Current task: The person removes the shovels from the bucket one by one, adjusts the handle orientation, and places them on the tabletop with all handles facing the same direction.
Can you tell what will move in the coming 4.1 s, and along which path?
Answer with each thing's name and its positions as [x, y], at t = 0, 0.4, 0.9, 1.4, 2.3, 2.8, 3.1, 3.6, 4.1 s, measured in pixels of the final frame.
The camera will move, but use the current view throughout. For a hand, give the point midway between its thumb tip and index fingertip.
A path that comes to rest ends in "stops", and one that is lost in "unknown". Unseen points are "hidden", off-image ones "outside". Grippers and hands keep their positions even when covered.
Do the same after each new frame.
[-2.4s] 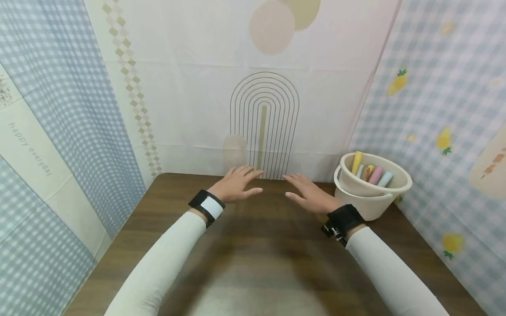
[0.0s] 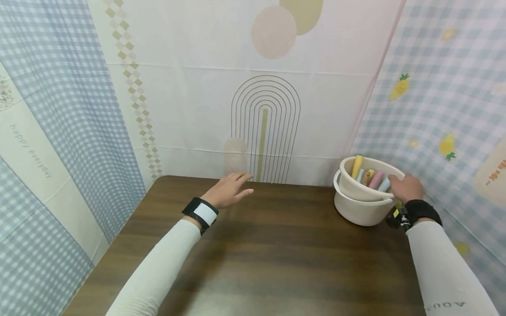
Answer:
stacked cream plastic buckets: [366, 192] [360, 192] [350, 192] [337, 191] [318, 190] [309, 190] [305, 190] [299, 189] [291, 187]
right hand: [401, 176] [393, 177] [380, 174] [366, 172] [344, 170] [334, 168] [329, 169] [322, 167] [314, 165]

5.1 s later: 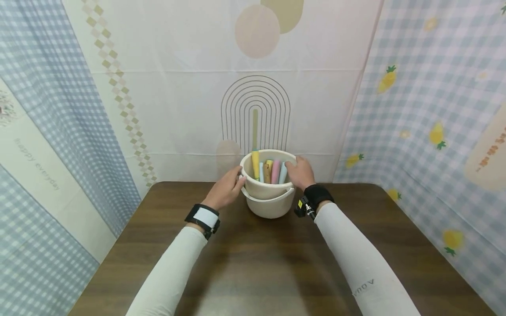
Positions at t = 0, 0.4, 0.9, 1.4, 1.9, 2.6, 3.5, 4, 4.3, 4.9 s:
green shovel with yellow handle: [256, 166] [256, 166] [256, 166] [256, 166] [252, 170] [253, 170] [256, 160] [252, 158] [249, 155] [246, 158]
left hand: [246, 172] [242, 170] [248, 151] [254, 142] [256, 155] [258, 155] [260, 140] [256, 131] [248, 128] [246, 136]

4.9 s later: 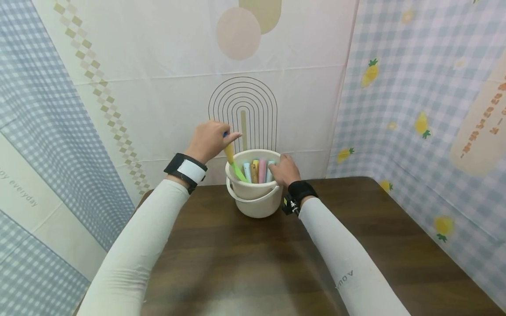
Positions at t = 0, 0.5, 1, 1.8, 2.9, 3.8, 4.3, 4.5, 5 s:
green shovel with yellow handle: [232, 162] [215, 159] [179, 188] [146, 243] [148, 265] [157, 267] [158, 267] [158, 267] [167, 252]
left hand: [234, 138] [206, 133] [167, 163] [131, 222] [138, 274] [151, 290] [150, 292] [150, 285] [190, 209]

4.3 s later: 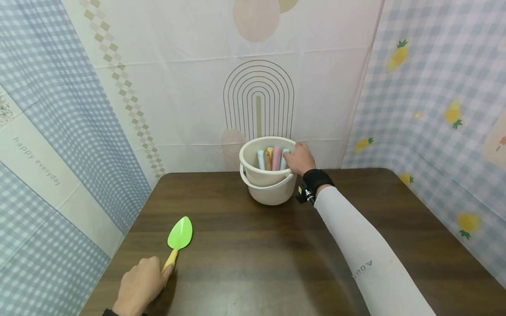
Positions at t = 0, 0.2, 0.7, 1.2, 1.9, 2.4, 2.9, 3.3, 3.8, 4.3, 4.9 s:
green shovel with yellow handle: [176, 249] [176, 249] [185, 236] stops
purple shovel with pink handle: [277, 159] [277, 159] [277, 159] [277, 159] [277, 159] [277, 159] [277, 159] [278, 163] [276, 162] [273, 158] [265, 148]
left hand: [167, 272] [167, 266] [205, 195] [250, 157] [272, 143] [279, 148] [282, 153] [280, 156] [280, 152] [277, 144] [269, 124]

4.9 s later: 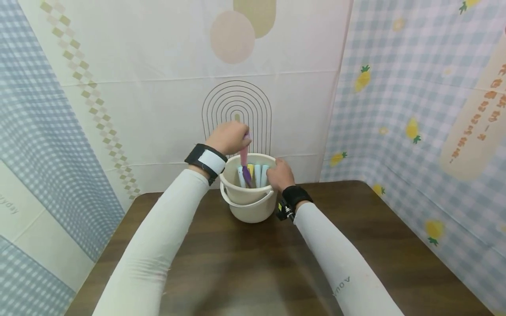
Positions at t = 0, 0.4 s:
purple shovel with pink handle: [245, 165] [237, 158]
left hand: [249, 141] [238, 129]

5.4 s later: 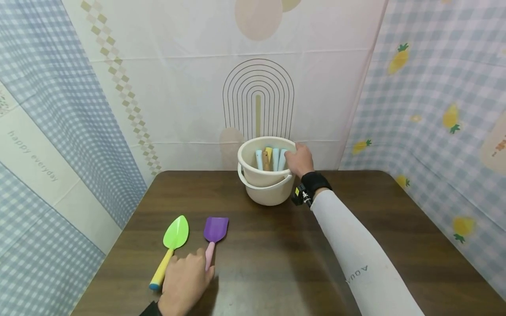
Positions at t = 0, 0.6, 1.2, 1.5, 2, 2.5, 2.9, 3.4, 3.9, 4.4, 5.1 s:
left hand: [208, 267] [211, 274] [213, 277] [217, 254] [247, 188] [267, 151] [272, 150] [273, 152] [271, 159] stops

